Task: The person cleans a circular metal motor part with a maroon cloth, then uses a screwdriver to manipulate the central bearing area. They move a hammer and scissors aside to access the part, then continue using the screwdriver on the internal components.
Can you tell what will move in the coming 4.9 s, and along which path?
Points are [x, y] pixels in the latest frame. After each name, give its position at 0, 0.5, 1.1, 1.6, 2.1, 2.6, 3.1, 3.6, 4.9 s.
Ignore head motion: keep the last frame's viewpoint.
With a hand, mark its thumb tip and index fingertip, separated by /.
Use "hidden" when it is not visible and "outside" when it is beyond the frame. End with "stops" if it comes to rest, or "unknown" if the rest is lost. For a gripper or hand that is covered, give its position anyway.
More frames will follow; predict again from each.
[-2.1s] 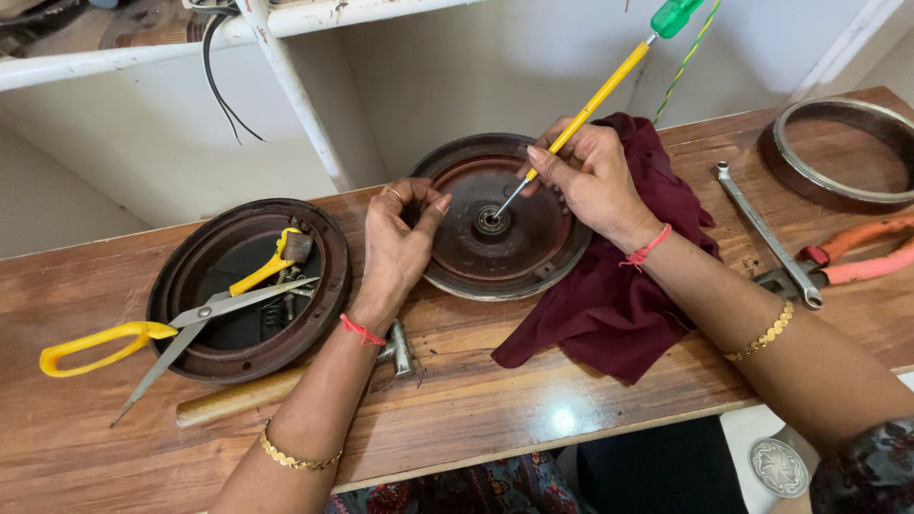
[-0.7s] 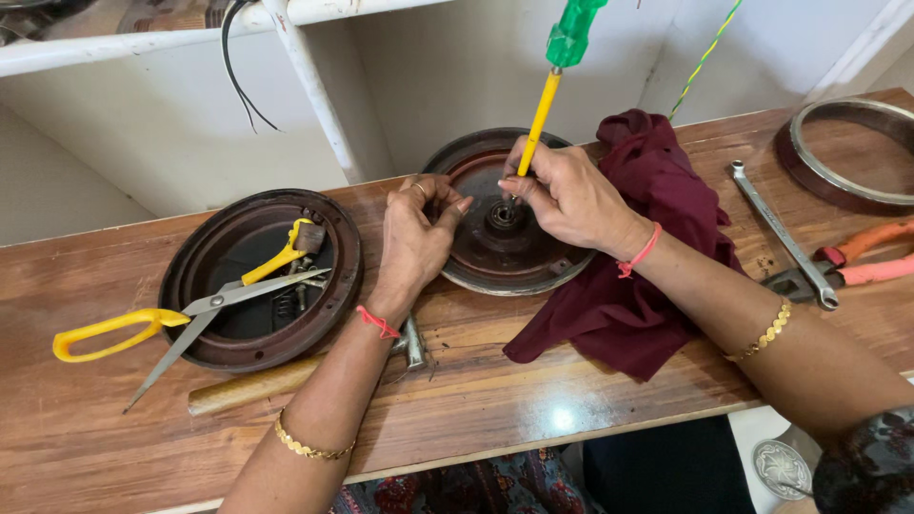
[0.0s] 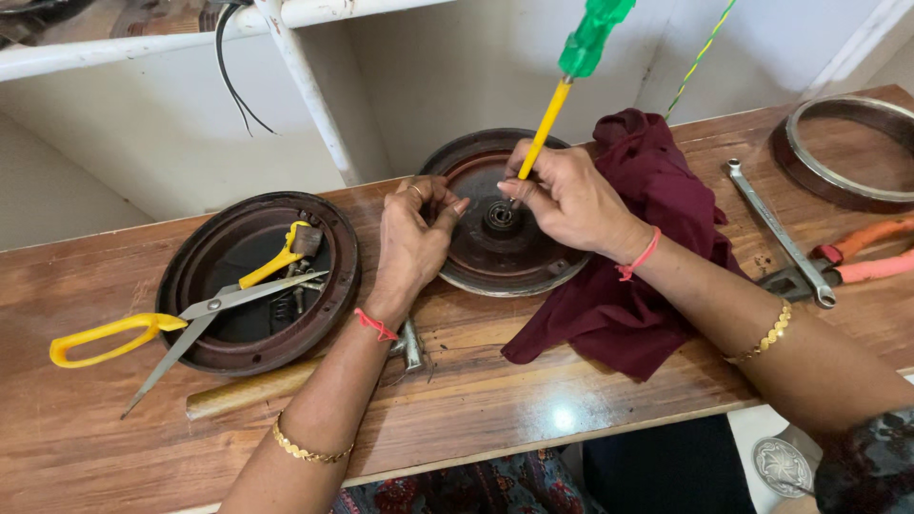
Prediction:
yellow screwdriver with green handle: [554, 109] [563, 102] [617, 89] [671, 83] [689, 72] [678, 79] [713, 60] [727, 75] [664, 102]
maroon cloth: [636, 278] [636, 278] [636, 278] [636, 278] [636, 278] [673, 274] [681, 260] [707, 258] [725, 230]
left hand: [462, 204]/[450, 200] [463, 204]/[450, 202] [465, 207]/[454, 207] [461, 206]/[452, 209] [546, 242]/[535, 232] [586, 316]/[601, 290] [660, 366]/[676, 335] [638, 311]/[641, 297] [302, 370]/[274, 342]
right hand: [502, 183]/[512, 179] [506, 180]/[515, 181] [539, 144]/[538, 154] [589, 108]/[580, 124] [605, 92]/[593, 108] [642, 98]/[629, 116] [657, 70]/[643, 91] [651, 84]/[637, 106] [595, 124]/[587, 139]

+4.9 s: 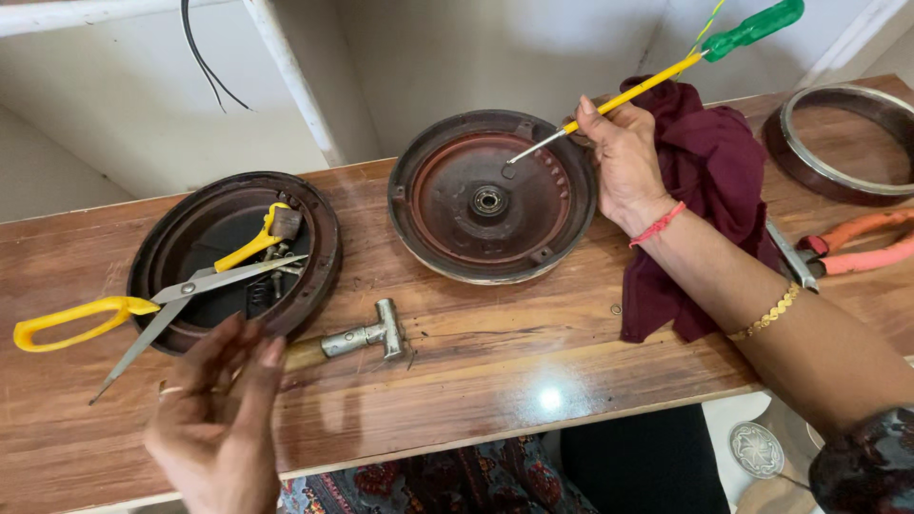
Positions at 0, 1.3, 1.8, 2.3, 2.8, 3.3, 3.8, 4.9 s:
yellow screwdriver with green handle: [657, 79] [658, 77] [772, 13] outside [701, 24] [639, 70] [625, 72] [591, 46]
hammer with wooden handle: [297, 357] [288, 366] [346, 343] [643, 247] [652, 257] stops
yellow-handled scissors: [187, 288] [187, 288] [187, 288] [187, 288] [187, 288] [187, 288] [167, 287] [306, 273]
reddish round motor cover with bearing: [490, 198] [490, 198] [490, 198] [490, 198] [490, 198] [490, 198] [490, 198] [235, 282]
dark round motor cover holding screws: [236, 264] [236, 264] [236, 264] [236, 264] [236, 264] [225, 269] [221, 269] [391, 289]
small brown sandpaper piece: [286, 223] [286, 223] [286, 223] [286, 223] [286, 223] [286, 223] [272, 225] [471, 287]
left hand: [272, 354]/[244, 325] [351, 362]/[336, 306] [365, 350]/[371, 312] [665, 180]/[649, 174] [583, 264]/[568, 239] [237, 315]/[237, 298] [245, 314]/[247, 296] [354, 426]/[341, 371]
right hand: [585, 101]/[577, 117] [575, 104]/[566, 117] [712, 1]/[695, 23] outside/[717, 6] [628, 45]/[618, 67] [571, 102]/[566, 107] [560, 115]/[551, 119] [524, 72]/[525, 91]

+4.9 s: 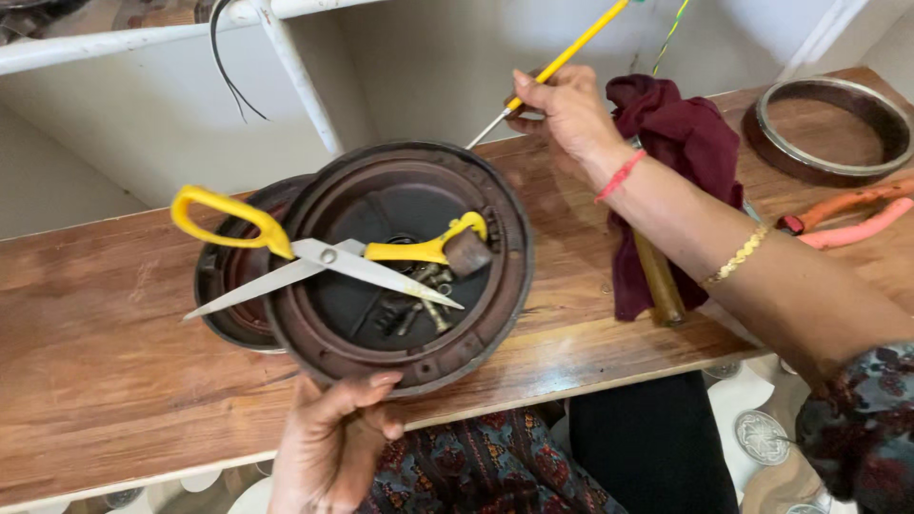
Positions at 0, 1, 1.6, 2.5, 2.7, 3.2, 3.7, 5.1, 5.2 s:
yellow screwdriver with green handle: [568, 53] [638, 58] [625, 54] [611, 62] [603, 65] [583, 93] [580, 163] [543, 205] [543, 205]
yellow-handled scissors: [327, 256] [438, 212] [428, 208] [408, 205] [407, 203] [390, 203] [394, 207] [395, 202] [388, 197]
reddish round motor cover with bearing: [264, 268] [291, 259] stops
dark round motor cover holding screws: [400, 267] [484, 211] stops
small brown sandpaper piece: [467, 253] [501, 171] [501, 171] [501, 171] [501, 171] [501, 171] [501, 171] [531, 166] [570, 161]
left hand: [371, 391]/[358, 345] [479, 278]/[482, 318] [464, 192]/[448, 185] [451, 199]/[428, 198] [451, 201]/[429, 194] [445, 201]/[428, 195] [448, 204]/[431, 195] [447, 197]/[427, 182] [441, 187]/[420, 176]
right hand: [511, 79]/[513, 95] [546, 120]/[546, 122] [557, 121]/[556, 129] [566, 115]/[562, 125] [568, 116]/[567, 126] [596, 138]/[599, 146] [593, 197]/[607, 197] [551, 182]/[547, 159] [580, 169]/[574, 147]

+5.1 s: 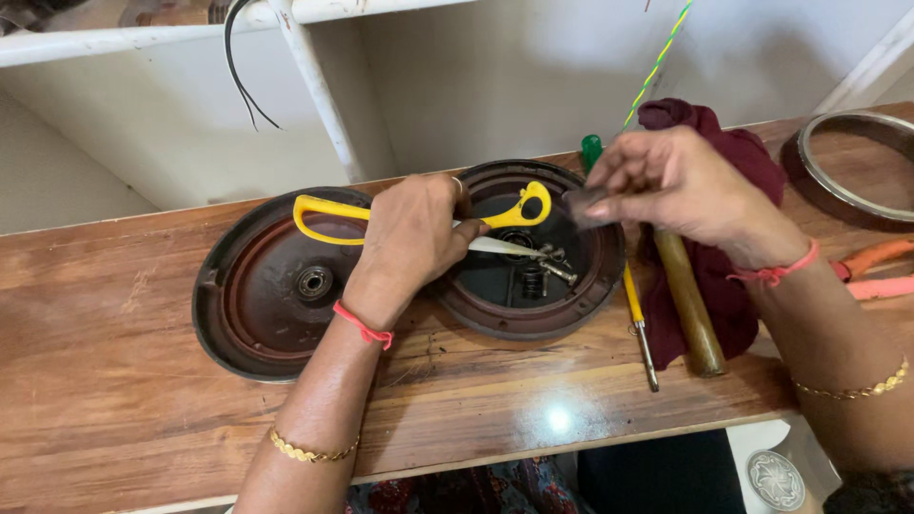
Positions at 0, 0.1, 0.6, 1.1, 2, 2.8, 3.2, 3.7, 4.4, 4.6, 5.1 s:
yellow screwdriver with green handle: [626, 271] [626, 271] [626, 271] [626, 271] [626, 271] [626, 271] [626, 271] [626, 271] [626, 271] [635, 276] [654, 272]
yellow-handled scissors: [426, 230] [419, 224] [435, 218] [511, 233] [524, 167] [526, 178] [539, 178] [705, 162] [732, 214] stops
small brown sandpaper piece: [587, 207] [627, 201] [623, 245] stops
left hand: [483, 228]/[461, 210] [477, 217]/[454, 203] [468, 191]/[452, 191] [508, 191]/[496, 210] [409, 134]/[436, 124] [538, 280]/[514, 306] [600, 294]/[581, 286] [480, 190]/[447, 175] [476, 225]/[433, 209] [466, 225]/[430, 214] [467, 211]/[439, 200]
right hand: [598, 218]/[594, 192] [629, 204]/[622, 180] [584, 189]/[594, 151] [498, 330]/[515, 164] [563, 232]/[582, 211] [558, 229]/[573, 212] [547, 239]/[573, 233] [720, 203]/[744, 176] [630, 291]/[631, 224] [631, 289]/[644, 229] [658, 255]/[643, 214]

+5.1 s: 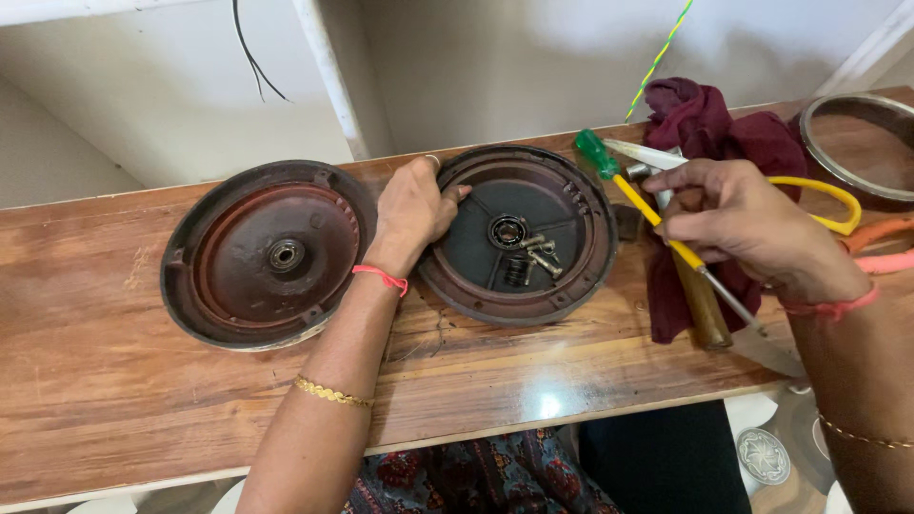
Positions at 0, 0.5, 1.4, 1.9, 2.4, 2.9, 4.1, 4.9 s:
yellow screwdriver with green handle: [664, 230] [632, 152] [670, 106] [673, 108] [673, 105] [672, 106] [667, 108] [657, 123]
right hand: [659, 228]/[644, 189] [656, 171]/[628, 134] [616, 135]/[628, 127] [615, 135]/[629, 127] [615, 134]/[627, 129] [617, 131]/[629, 128] [608, 134]/[623, 127] [577, 170]/[589, 165]

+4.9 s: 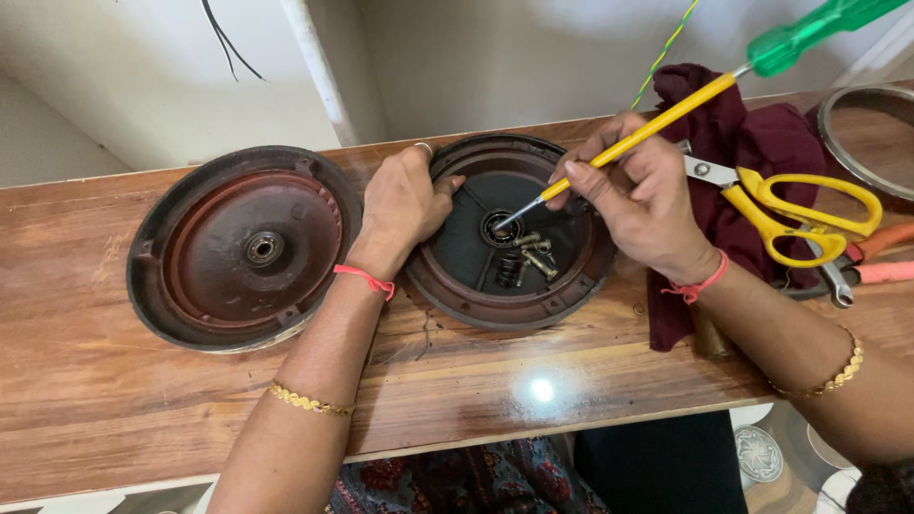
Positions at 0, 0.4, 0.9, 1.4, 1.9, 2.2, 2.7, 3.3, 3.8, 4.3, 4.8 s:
yellow screwdriver with green handle: [668, 117] [661, 110] stops
right hand: [575, 167]/[588, 160] [567, 171]/[577, 163] [573, 162]/[586, 158] [580, 152]/[595, 157] [587, 148]/[600, 151] [579, 152]/[588, 152] [576, 157]/[588, 155] [577, 159]/[588, 156] [586, 145]/[598, 150] [582, 153]/[593, 151] [588, 146]/[598, 149]

